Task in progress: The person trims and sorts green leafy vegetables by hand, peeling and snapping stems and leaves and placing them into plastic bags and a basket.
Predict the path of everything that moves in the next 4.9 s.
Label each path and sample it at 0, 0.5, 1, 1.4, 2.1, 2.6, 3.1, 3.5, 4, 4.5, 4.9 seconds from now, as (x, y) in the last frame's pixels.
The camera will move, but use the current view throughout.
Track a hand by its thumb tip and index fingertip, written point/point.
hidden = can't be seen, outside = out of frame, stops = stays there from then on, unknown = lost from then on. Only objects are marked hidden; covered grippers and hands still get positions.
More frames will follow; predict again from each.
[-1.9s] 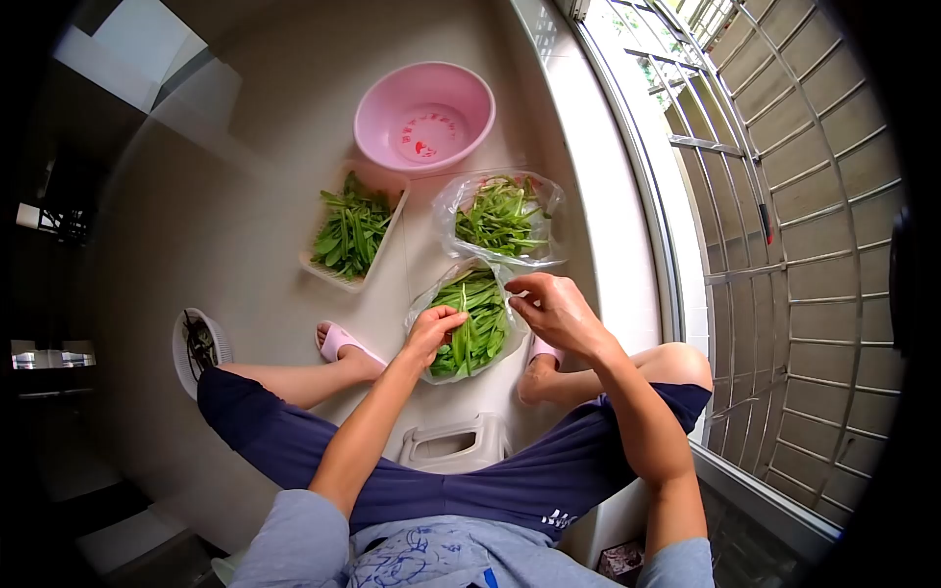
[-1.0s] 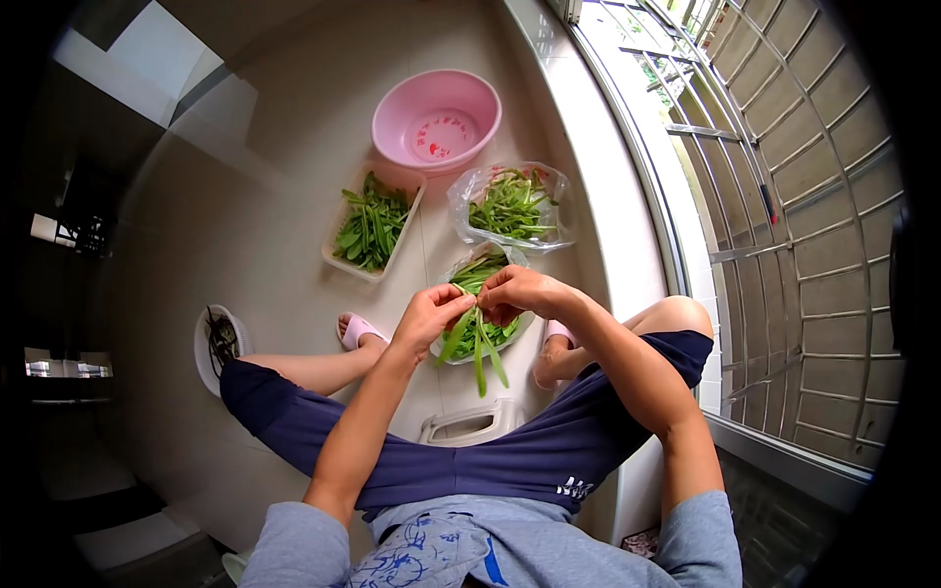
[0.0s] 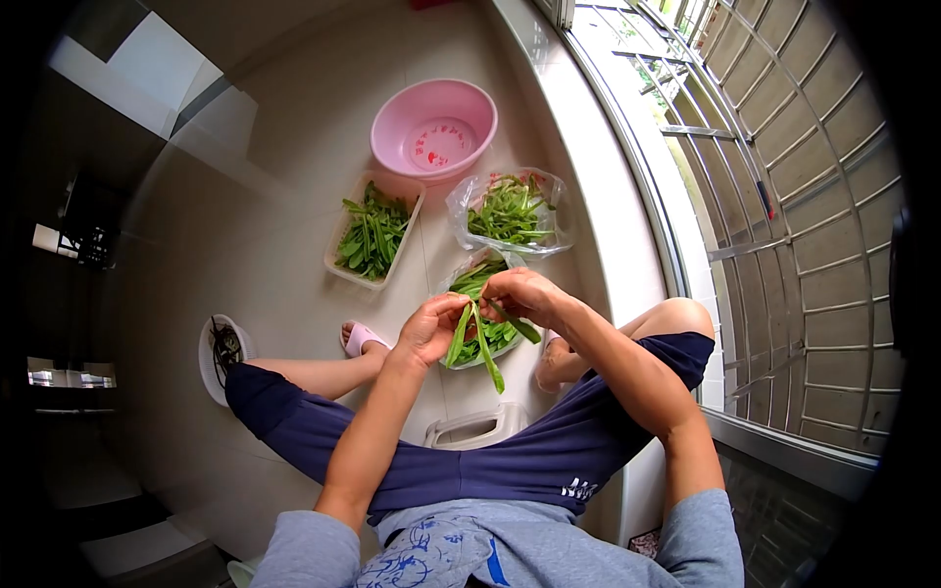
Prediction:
leafy green stalk: (479, 323) (463, 317) (477, 314) (476, 304) (473, 287) (484, 294) (546, 253) (529, 245) (425, 231) (405, 248) hidden
left hand: (461, 297)/(467, 299) (445, 281)/(455, 285) (443, 281)/(449, 283) (439, 276)/(447, 277) (463, 281)/(465, 283) (451, 276)/(453, 278) (466, 248)/(466, 251) (449, 234)/(449, 234) (350, 212)/(359, 205) (258, 207)/(268, 199) (247, 206)/(256, 199)
right hand: (489, 293)/(484, 303) (470, 297)/(476, 308) (480, 295)/(481, 298) (488, 279)/(483, 286) (476, 294)/(479, 281) (488, 300)/(491, 293) (535, 222)/(528, 225) (540, 207)/(532, 210) (417, 197)/(414, 203) (395, 219)/(392, 225) (388, 197)/(388, 196)

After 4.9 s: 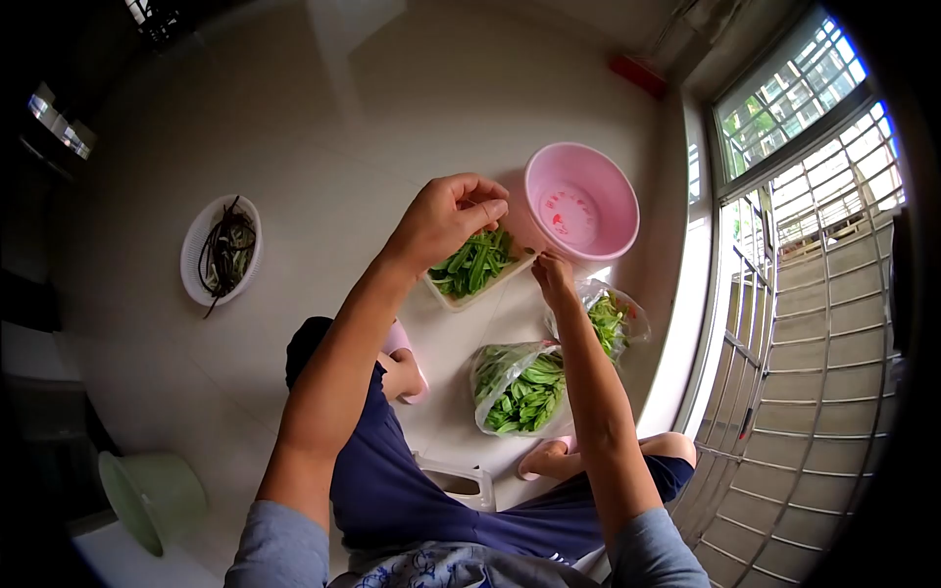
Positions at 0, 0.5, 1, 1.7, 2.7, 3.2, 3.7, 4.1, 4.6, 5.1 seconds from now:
leafy green stalk with long leaves: hidden hidden hidden (590, 380) (616, 388) (617, 401) (615, 451) (626, 458) (617, 456) (616, 435)
left hand: (501, 205)/(505, 201) (560, 256)/(557, 243) (562, 281)/(557, 264) (545, 391)/(550, 373) (564, 411)/(567, 399) (569, 413)/(576, 402) (572, 444)/(588, 442) (576, 459)/(603, 461) (577, 451)/(601, 454) (576, 440)/(591, 438)
right hand: (540, 254)/(535, 248) (545, 395)/(544, 388) (546, 384)/(542, 383) (598, 389)/(592, 390) (639, 392)/(631, 388) (646, 411)/(639, 396) (661, 422)/(649, 411) (660, 446)/(659, 423) (638, 451)/(634, 440) (658, 414)/(653, 414)

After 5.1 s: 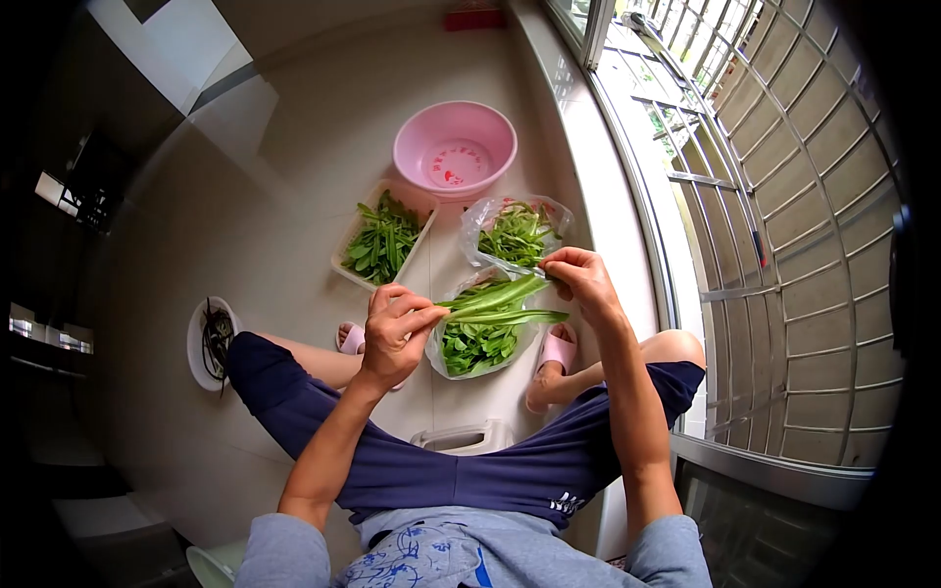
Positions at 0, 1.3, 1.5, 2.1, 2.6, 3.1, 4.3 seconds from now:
leafy green stalk with long leaves: (493, 303) (482, 312) (476, 303) (471, 294) (474, 285) (486, 288) (496, 317)
left hand: (434, 321)/(444, 312) (437, 316)/(448, 306) (443, 317)/(453, 309) (449, 308)/(454, 300) (462, 301)/(466, 293) (450, 297)/(452, 291) (435, 309)/(442, 310)
right hand: (547, 265)/(543, 268) (494, 313)/(487, 305) (497, 301)/(491, 297) (494, 290)/(486, 281) (492, 276)/(490, 274) (535, 213)/(528, 200) (507, 256)/(503, 262)

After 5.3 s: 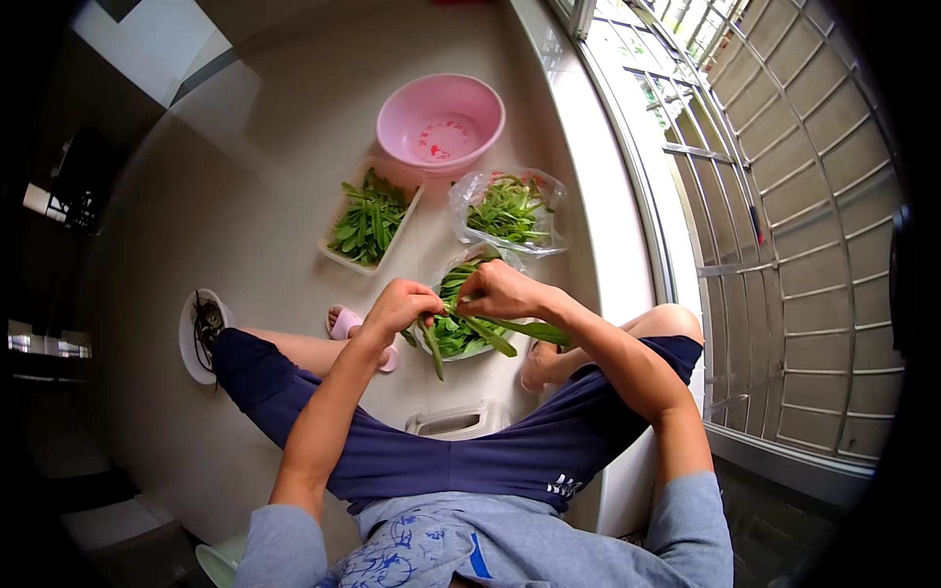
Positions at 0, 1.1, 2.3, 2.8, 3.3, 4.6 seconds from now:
leafy green stalk with long leaves: (482, 323) (478, 313) (486, 313) (493, 305) (505, 291) (597, 240)
left hand: (438, 305)/(441, 311) (424, 293)/(431, 295) (385, 289)/(393, 292) (390, 334)/(402, 322) (393, 328)/(420, 318) (423, 228)/(434, 223)
right hand: (463, 309)/(466, 301) (454, 298)/(456, 305) (456, 304)/(448, 315) (480, 279)/(471, 298) (520, 316)/(507, 295) (567, 192)/(559, 202)

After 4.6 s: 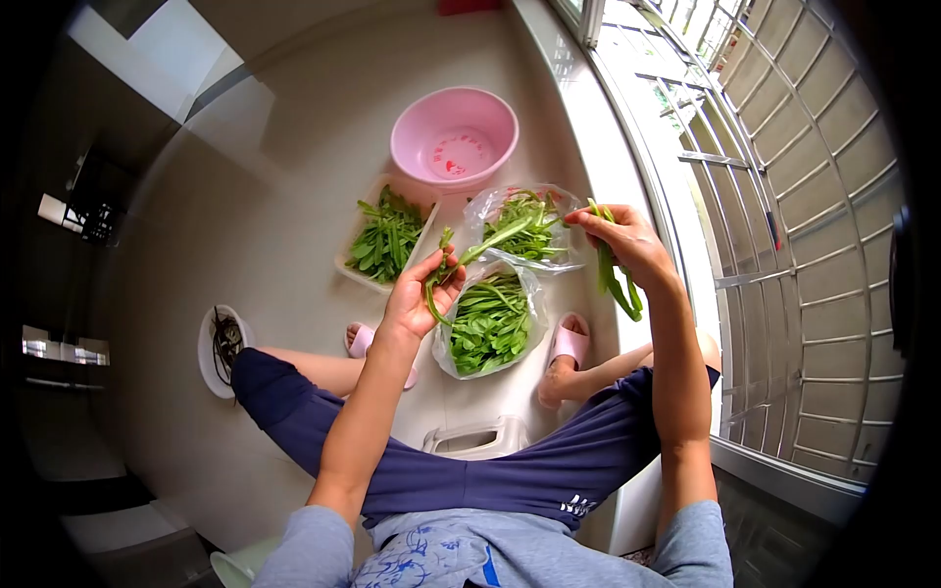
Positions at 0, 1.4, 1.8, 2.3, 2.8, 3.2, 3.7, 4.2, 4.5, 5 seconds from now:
leafy green stalk with long leaves: (610, 265) (560, 253) (552, 268) (599, 233) (510, 246) (402, 230) hidden hidden hidden hidden
small green leaf piece: hidden (470, 202) (470, 202) (470, 202) (470, 202) (470, 202) (470, 202) (478, 205) (461, 202) (403, 227)
left hand: (436, 253)/(447, 248) (523, 299)/(538, 302) (519, 314)/(518, 330) (518, 224)/(516, 221) (367, 187)/(364, 174) (282, 199)/(280, 188) (275, 211)/(265, 194) (318, 244)/(310, 217) (327, 249)/(321, 218) (330, 243)/(324, 219)
right hand: (579, 217)/(572, 225) (585, 206)/(559, 212) (568, 213)/(551, 227) (622, 182)/(604, 190) (523, 195)/(509, 208) (396, 195)/(395, 202) (468, 178)/(466, 179) (474, 213)/(477, 204) (460, 201)/(465, 206) (402, 230)/(397, 222)

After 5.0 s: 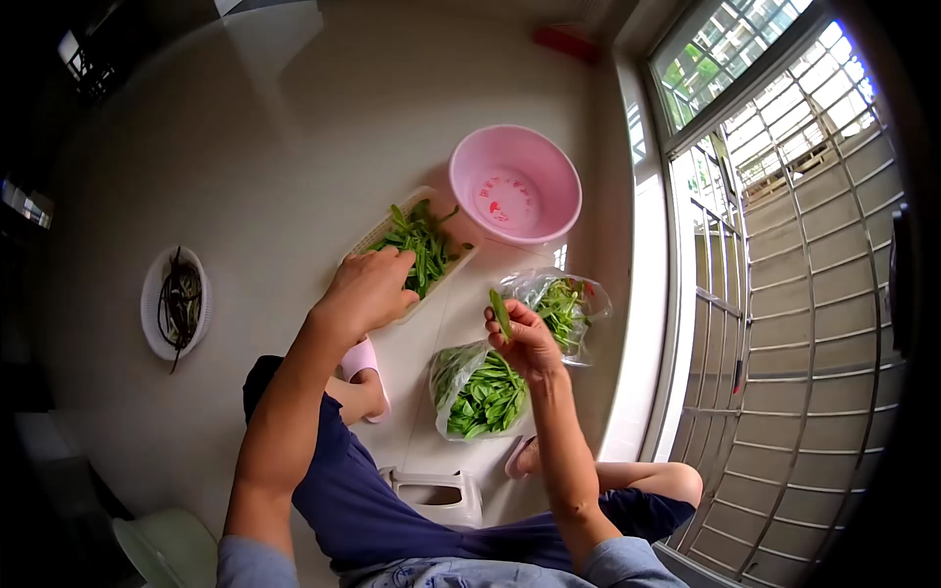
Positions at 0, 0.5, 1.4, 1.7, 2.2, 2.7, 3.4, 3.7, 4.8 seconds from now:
small green leaf piece: (500, 312) (461, 268) hidden hidden hidden hidden hidden hidden hidden
single long green leaf: hidden hidden hidden hidden (569, 377) (571, 354) (557, 362) (559, 377) (519, 382)
left hand: (411, 296)/(406, 258) (403, 296)/(398, 269) (418, 302)/(415, 275) (416, 303)/(411, 281) (488, 377)/(492, 348) (558, 381)/(558, 374) (543, 382)/(540, 380) (543, 395)/(540, 396) (520, 387)/(517, 385)
right hand: (508, 323)/(500, 307) (467, 269)/(464, 263) (510, 379)/(517, 374) (508, 375)/(511, 373) (573, 404)/(569, 406) (573, 387)/(568, 391) (571, 378)/(559, 373) (568, 384)/(561, 385) (611, 328)/(617, 307)

